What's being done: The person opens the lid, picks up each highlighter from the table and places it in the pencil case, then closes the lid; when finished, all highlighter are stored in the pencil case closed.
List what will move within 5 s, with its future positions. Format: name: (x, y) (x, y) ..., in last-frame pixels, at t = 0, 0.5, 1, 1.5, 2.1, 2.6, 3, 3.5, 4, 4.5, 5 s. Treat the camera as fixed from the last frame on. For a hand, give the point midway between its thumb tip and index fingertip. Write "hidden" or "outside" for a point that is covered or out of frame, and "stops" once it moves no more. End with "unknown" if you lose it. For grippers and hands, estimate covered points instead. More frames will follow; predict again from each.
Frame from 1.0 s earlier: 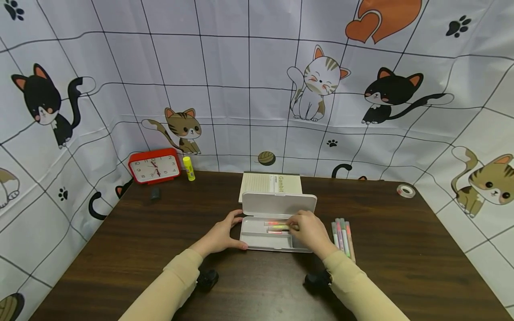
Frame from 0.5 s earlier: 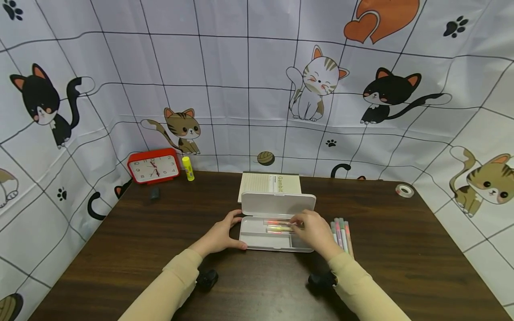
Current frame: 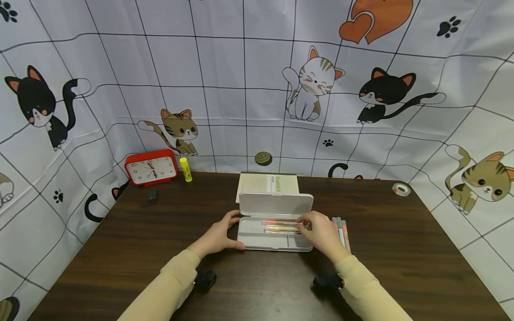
orange highlighter: (346, 237) (346, 237) (346, 237) (346, 237) (346, 237) (351, 243) (356, 241) (358, 238) (349, 233) (332, 230) (314, 229)
right hand: (294, 225) (308, 227) (328, 229) (340, 232) (344, 236) (345, 237) (350, 238) (353, 238) (345, 235) (330, 231) (311, 229)

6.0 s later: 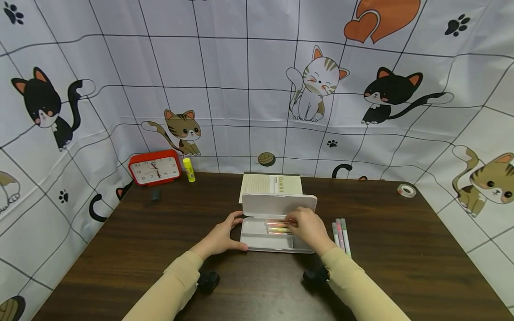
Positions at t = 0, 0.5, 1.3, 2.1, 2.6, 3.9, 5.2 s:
green and white highlighter: (346, 238) (346, 238) (346, 238) (346, 238) (350, 241) (357, 234) (321, 228)
right hand: (284, 224) (287, 222) (316, 225) (341, 233) (343, 238) (356, 236) (319, 228)

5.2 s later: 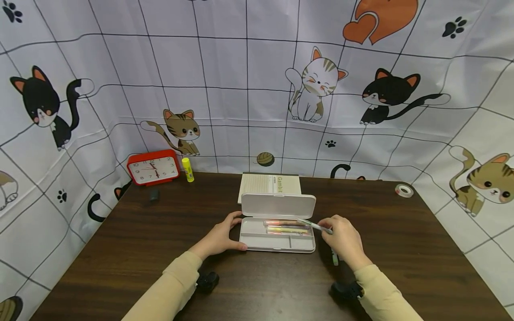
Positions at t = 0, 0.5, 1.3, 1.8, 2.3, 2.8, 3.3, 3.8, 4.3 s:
green and white highlighter: (320, 228) (301, 229) (275, 234) (267, 241) stops
right hand: (318, 228) (302, 231) (273, 235) (266, 237) (273, 234) (288, 233) (307, 234) (329, 234) (336, 238)

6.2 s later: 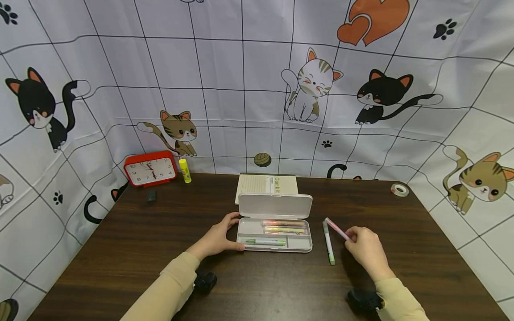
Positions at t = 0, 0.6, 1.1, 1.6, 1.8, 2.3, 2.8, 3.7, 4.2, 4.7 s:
pink highlighter: (342, 234) (327, 231) (306, 231) (286, 232) (279, 234) (265, 237) stops
right hand: (344, 239) (330, 235) (309, 234) (289, 235) (282, 236) (270, 236) (279, 234) (290, 234) (305, 235) (321, 236)

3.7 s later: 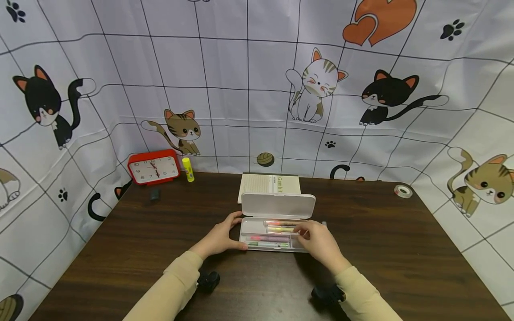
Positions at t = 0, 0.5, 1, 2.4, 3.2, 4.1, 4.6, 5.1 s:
white highlighter with grey cap and green end: (324, 224) (327, 235) (328, 243) (332, 239) (316, 235) (277, 237) (267, 238) (269, 242)
right hand: (292, 234) (308, 235) (324, 237) (334, 244) (317, 237) (282, 239) (270, 237) (271, 236)

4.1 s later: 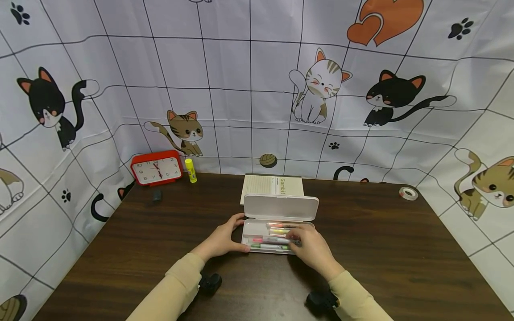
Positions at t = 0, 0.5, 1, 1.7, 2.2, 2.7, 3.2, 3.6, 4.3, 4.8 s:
white highlighter with grey cap and green end: (279, 240) (269, 241) (272, 244) stops
right hand: (284, 241) (273, 240) (273, 238) (287, 235) (302, 231) (314, 225) (311, 223) (310, 223) (311, 220) (314, 217)

